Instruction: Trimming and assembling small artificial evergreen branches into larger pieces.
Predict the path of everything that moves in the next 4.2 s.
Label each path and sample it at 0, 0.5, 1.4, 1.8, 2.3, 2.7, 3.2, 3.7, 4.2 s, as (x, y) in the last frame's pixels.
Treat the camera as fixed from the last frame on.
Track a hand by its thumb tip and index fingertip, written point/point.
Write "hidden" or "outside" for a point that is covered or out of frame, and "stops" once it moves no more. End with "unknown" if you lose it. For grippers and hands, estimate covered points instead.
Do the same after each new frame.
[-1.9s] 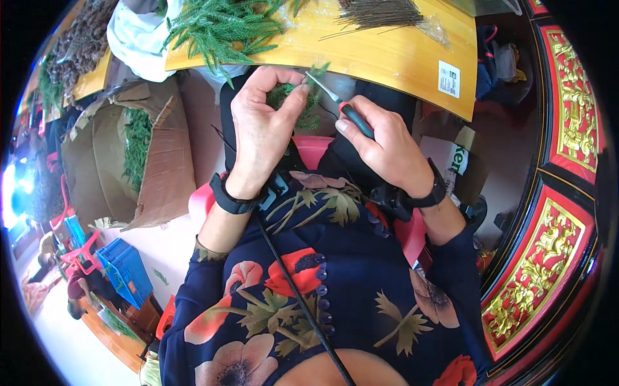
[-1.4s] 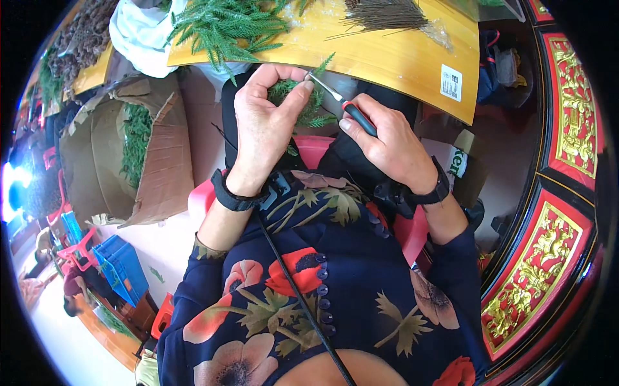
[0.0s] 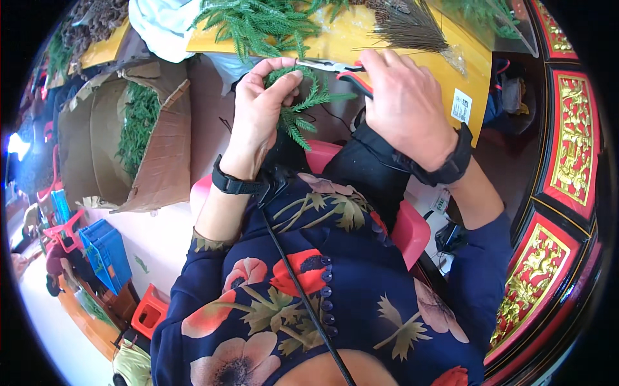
red and black needle-nose pliers: (346, 70) (353, 80) (352, 92) (359, 90) (360, 92) stops
evergreen sprig with attached pine cone: (304, 100) (314, 105) (318, 110) (318, 110) (313, 126) (313, 123) (315, 124) (318, 122) (321, 104)
left hand: (298, 77)/(294, 66) (312, 82)/(308, 68) (316, 84)/(314, 74) (314, 82)/(314, 75) (309, 90)/(318, 84) (311, 92)/(318, 80) (310, 91)/(313, 69) (312, 89)/(307, 64) (316, 96)/(291, 62)
right hand: (371, 82)/(371, 64) (372, 104)/(361, 83) (369, 119)/(360, 101) (370, 116)/(363, 94) (370, 113)/(358, 89) (368, 117)/(362, 97) (359, 123)/(358, 106) (360, 118)/(358, 102) (357, 117)/(360, 108)

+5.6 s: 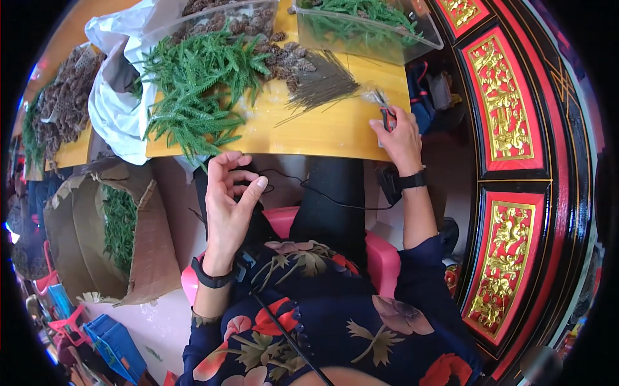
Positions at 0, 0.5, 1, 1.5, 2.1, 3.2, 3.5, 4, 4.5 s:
small brown pine cone: hidden hidden hidden hidden (281, 112) (267, 142) (270, 147) (262, 149) (269, 150)
left hand: (264, 181)/(241, 156) (266, 176)/(246, 155) (286, 116)/(283, 103) (293, 85)/(285, 74) (285, 116)/(281, 99) (263, 146)/(263, 124) (260, 148)/(266, 129) (243, 143)/(262, 128) (251, 145)/(268, 129)
right hand: (373, 122)/(392, 109) (379, 113)/(402, 104) (355, 119)/(371, 101) (286, 153)/(288, 126) (302, 157)/(301, 152) (297, 146)/(295, 139) (290, 148)/(290, 142) (292, 151)/(293, 147) (291, 150)/(289, 145)

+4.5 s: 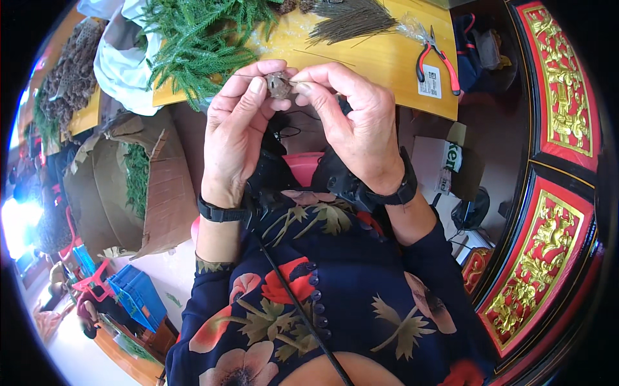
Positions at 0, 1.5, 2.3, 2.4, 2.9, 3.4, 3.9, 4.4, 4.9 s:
small brown pine cone: (279, 86) (297, 118) (292, 106) (293, 109) (278, 115) (283, 108) (283, 117) stops
thin brown wire: (293, 83) (290, 85) (293, 84) (298, 87) (285, 101) (294, 102) (298, 102) (293, 103) (289, 112)
left hand: (255, 81)/(278, 62) (287, 107)/(303, 98) (285, 97)/(297, 101) (286, 98)/(296, 102) (274, 101)/(293, 98) (275, 97)/(286, 92) (281, 104)/(297, 113) (277, 104)/(289, 116) (279, 105)/(289, 114)
right hand: (307, 86)/(304, 80) (296, 97)/(290, 93) (311, 95)/(304, 85) (311, 97)/(300, 88) (307, 104)/(290, 97) (314, 102)/(298, 92) (313, 106)/(300, 95) (307, 112)/(301, 103) (301, 107)/(298, 100)

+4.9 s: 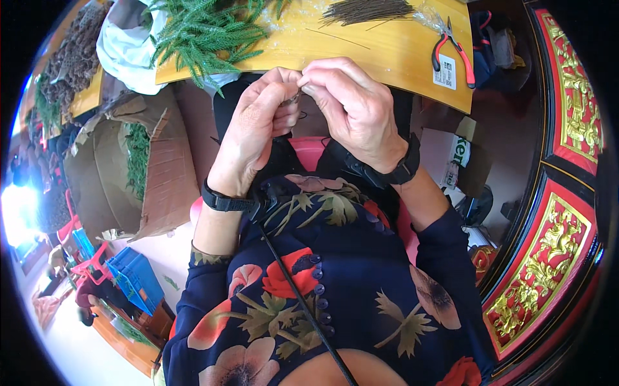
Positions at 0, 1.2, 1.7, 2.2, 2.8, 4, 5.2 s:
small brown pine cone: (293, 97) (303, 101) (303, 100) (304, 98) (311, 103) (333, 88) (326, 99)
thin brown wire: (300, 91) (313, 88) hidden hidden hidden (343, 68) (334, 76)
left hand: (289, 83)/(300, 93) (299, 95)/(306, 104) (314, 105)/(308, 100) (317, 101)/(314, 100) (329, 109)/(322, 101) (177, 49)/(169, 51) (135, 50)/(133, 32)
right hand: (314, 86)/(311, 79) (321, 93)/(315, 86) (328, 94)/(326, 89) (334, 89)/(326, 78) (338, 95)/(335, 88) (352, 75)/(342, 70) (339, 82)/(331, 81)

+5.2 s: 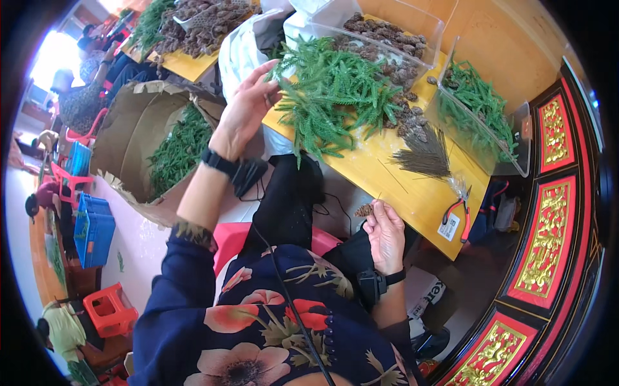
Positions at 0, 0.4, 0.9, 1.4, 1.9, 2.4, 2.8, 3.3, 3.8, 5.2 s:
small brown pine cone: (365, 210) (359, 209) (354, 204) (360, 207) (361, 209) (358, 208) (359, 194) (365, 197) (370, 200) (331, 233)
green evergreen sprig: (286, 87) (335, 159) (363, 170) (365, 176) (368, 187) (361, 189) (354, 179) (368, 185) (366, 185) (347, 230)
left hand: (273, 83)/(279, 66) (315, 141)/(323, 138) (345, 164)/(350, 165) (347, 170)/(353, 176) (353, 180)/(361, 181) (354, 179)/(361, 185) (342, 170)/(348, 174) (362, 188)/(365, 183) (366, 199)/(363, 188) (344, 221)/(348, 220)
right hand: (379, 204)/(374, 200) (376, 202)/(370, 198) (367, 193)/(366, 191) (372, 194)/(372, 195) (373, 195)/(375, 197) (369, 196)/(373, 196) (355, 199)/(369, 191) (362, 202)/(371, 198) (364, 204)/(383, 205) (359, 215)/(359, 211)

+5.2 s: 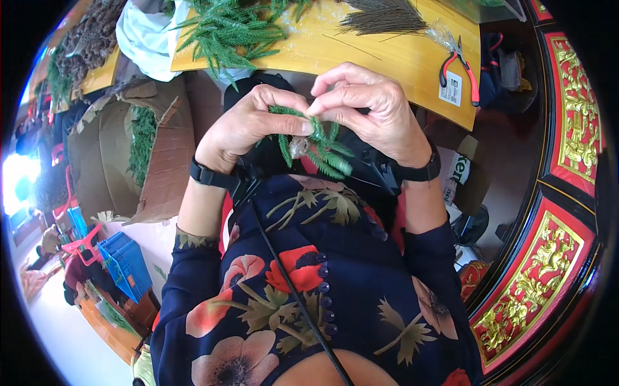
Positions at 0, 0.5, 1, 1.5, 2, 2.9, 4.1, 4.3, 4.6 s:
red and black needle-nose pliers: (458, 63) (458, 63) (458, 63) (458, 63) (458, 63) (458, 63) (452, 63) (457, 72) (377, 96)
small brown pine cone: (299, 147) (298, 136) (291, 136) (289, 144) (278, 153) hidden hidden (293, 122) (298, 122)
green evergreen sprig: (315, 135) (316, 128) (307, 133) (306, 141) (297, 150) (307, 126) (309, 101) (314, 110) (319, 110)
left hand: (308, 126)/(314, 122) (311, 125)/(316, 124) (301, 115)/(309, 113) (302, 126)/(309, 125) (291, 129)/(299, 129) (306, 126)/(308, 121) (300, 97)/(300, 92) (303, 100)/(305, 92) (308, 103)/(311, 93)
right hand: (322, 111)/(318, 106) (324, 113)/(326, 109) (318, 121)/(312, 107) (320, 121)/(317, 114) (318, 124)/(313, 119) (326, 115)/(327, 115) (442, 71)/(467, 66) (447, 84)/(461, 77) (391, 107)/(391, 84)

